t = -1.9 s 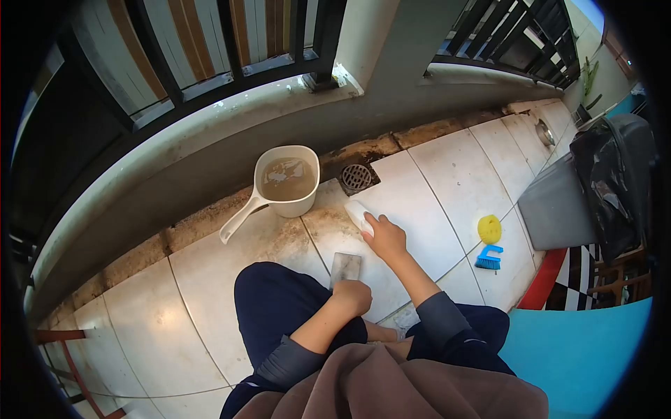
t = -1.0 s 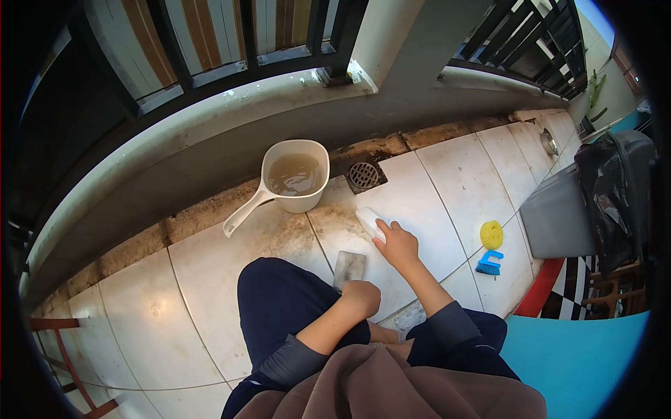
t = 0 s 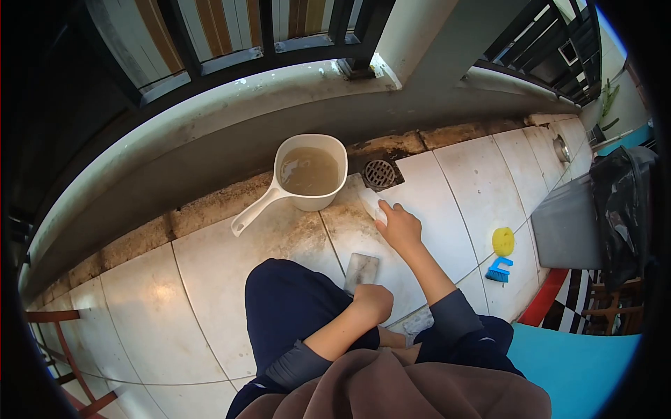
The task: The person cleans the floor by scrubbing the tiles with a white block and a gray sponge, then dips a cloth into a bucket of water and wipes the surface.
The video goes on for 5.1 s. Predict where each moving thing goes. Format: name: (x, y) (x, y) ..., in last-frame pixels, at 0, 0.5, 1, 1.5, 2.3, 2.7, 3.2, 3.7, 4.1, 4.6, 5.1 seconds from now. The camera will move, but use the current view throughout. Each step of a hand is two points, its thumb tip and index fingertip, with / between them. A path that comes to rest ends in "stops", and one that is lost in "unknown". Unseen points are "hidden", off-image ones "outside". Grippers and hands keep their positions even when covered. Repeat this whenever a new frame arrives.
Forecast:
white cleaning block: (373, 205) (371, 198) (365, 189) (365, 180) (374, 204) (374, 203) (374, 207) (368, 192) (375, 205) (390, 238) (384, 227)
right hand: (378, 223)/(382, 206) (376, 217)/(381, 201) (372, 207)/(375, 188) (368, 197)/(374, 180) (379, 222)/(382, 205) (377, 222)/(382, 205) (375, 225)/(380, 206) (374, 211)/(379, 194) (378, 223)/(382, 204) (395, 259)/(399, 239) (387, 247)/(392, 227)

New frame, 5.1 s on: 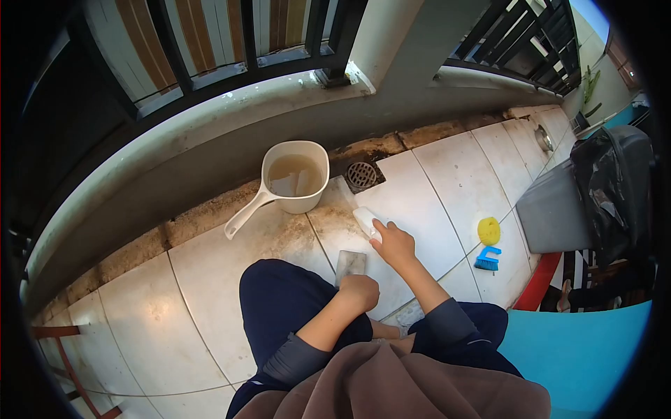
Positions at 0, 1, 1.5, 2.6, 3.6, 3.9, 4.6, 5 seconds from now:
white cleaning block: (368, 223) (377, 240) (374, 221) (392, 258) (393, 253) (400, 258) (403, 249) (402, 263)
left hand: (377, 294)/(364, 297) (383, 298)/(368, 301) (379, 293)/(364, 295) (383, 256)/(378, 256) (383, 256)/(377, 245) (400, 272)/(404, 248) (405, 261)/(403, 240) (398, 268)/(402, 252)
right hand: (372, 242)/(376, 223) (383, 260)/(386, 240) (378, 236)/(388, 215) (396, 276)/(412, 260) (406, 263)/(405, 255) (405, 263)/(405, 253) (413, 247)/(416, 237) (406, 269)/(409, 255)

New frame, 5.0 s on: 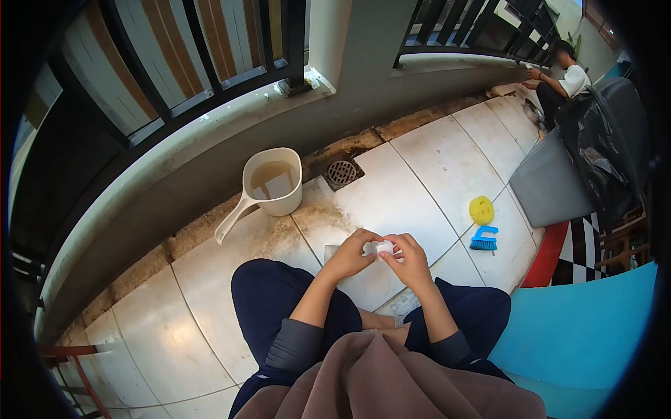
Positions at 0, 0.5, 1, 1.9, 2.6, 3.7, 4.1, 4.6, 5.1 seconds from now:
white cleaning block: (380, 248) (373, 240) (373, 239) (373, 250) (369, 238) (339, 204) (360, 228) (329, 189) (361, 226)
left hand: (376, 254)/(378, 238) (373, 252)/(370, 247) (373, 252)/(370, 246) (364, 261)/(358, 254) (357, 282)/(345, 274) (361, 281)/(349, 279) (359, 282)/(347, 281) (362, 280)/(349, 280) (363, 282)/(355, 282)
right hand: (383, 254)/(385, 240) (382, 268)/(386, 253) (381, 261)/(388, 248) (374, 272)/(378, 256) (376, 260)/(376, 247) (345, 221)/(343, 209) (368, 250)/(367, 236) (335, 205)/(334, 195) (367, 247)/(366, 235)

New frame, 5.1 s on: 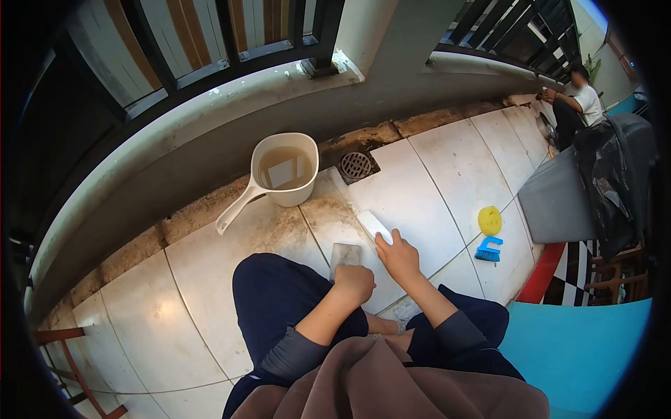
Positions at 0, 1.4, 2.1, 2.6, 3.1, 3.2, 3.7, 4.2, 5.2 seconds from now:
white cleaning block: (374, 227) (381, 240) (358, 202) (337, 167) (337, 167) (340, 176) (356, 200) (385, 244) (356, 197)
right hand: (379, 250)/(379, 237) (387, 264)/(386, 250) (362, 225)/(361, 212) (342, 185)/(339, 172) (343, 188)/(341, 175) (347, 197)/(344, 184) (359, 222)/(359, 209) (386, 267)/(388, 252) (360, 217)/(360, 204)

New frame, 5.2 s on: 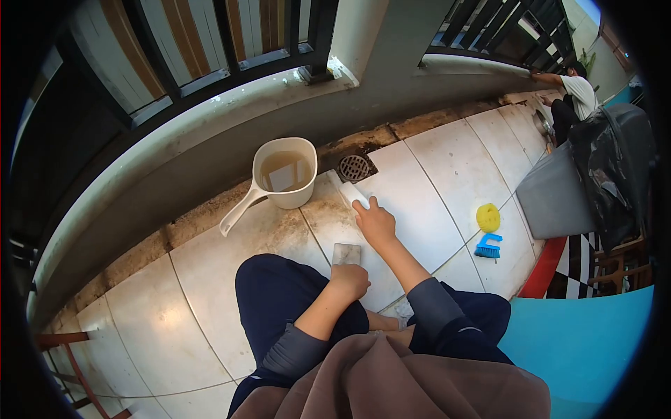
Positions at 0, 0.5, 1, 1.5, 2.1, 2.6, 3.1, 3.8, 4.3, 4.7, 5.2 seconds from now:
white cleaning block: (354, 198) (374, 229) (393, 262) (366, 211) (378, 224) (406, 266) (399, 253) (407, 269) (382, 221) (404, 257) (402, 268)
left hand: (370, 284)/(356, 284) (373, 283)/(360, 283) (370, 284)/(358, 285) (367, 286)/(352, 286) (372, 289)/(358, 288) (376, 292)/(362, 290) (377, 293)/(362, 292) (378, 294)/(364, 293) (377, 295)/(363, 294) (383, 296)/(369, 294) (375, 296)/(361, 295)
right hand: (359, 217)/(359, 205) (378, 252)/(377, 238) (398, 285)/(397, 272) (370, 232)/(369, 220) (382, 245)/(382, 231) (411, 289)/(410, 276) (408, 276)/(404, 264) (412, 292)/(411, 278) (389, 245)/(389, 231) (410, 280)/(409, 266) (410, 291)/(407, 279)

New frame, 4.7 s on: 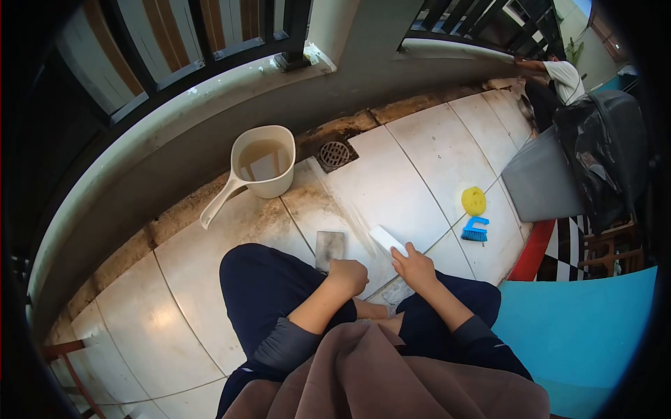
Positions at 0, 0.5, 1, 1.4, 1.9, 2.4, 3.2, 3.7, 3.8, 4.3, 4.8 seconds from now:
white cleaning block: (388, 242) (386, 254) (353, 205) (384, 260) (332, 180) (342, 200) (319, 167) (331, 186) (318, 169) (331, 188) (335, 199)
left hand: (369, 282)/(354, 281) (360, 283)/(346, 282) (357, 286)/(343, 284) (357, 291)/(343, 288) (355, 287)/(341, 286) (358, 289)/(346, 288) stops
right hand: (396, 265)/(394, 251) (396, 277)/(392, 265) (358, 226)/(355, 214) (392, 282)/(390, 270) (338, 198)/(335, 185) (349, 221)/(348, 208) (324, 186)/(322, 172) (336, 205)/(335, 192) (325, 187)/(324, 173) (337, 208)/(335, 195) (343, 223)/(341, 209)

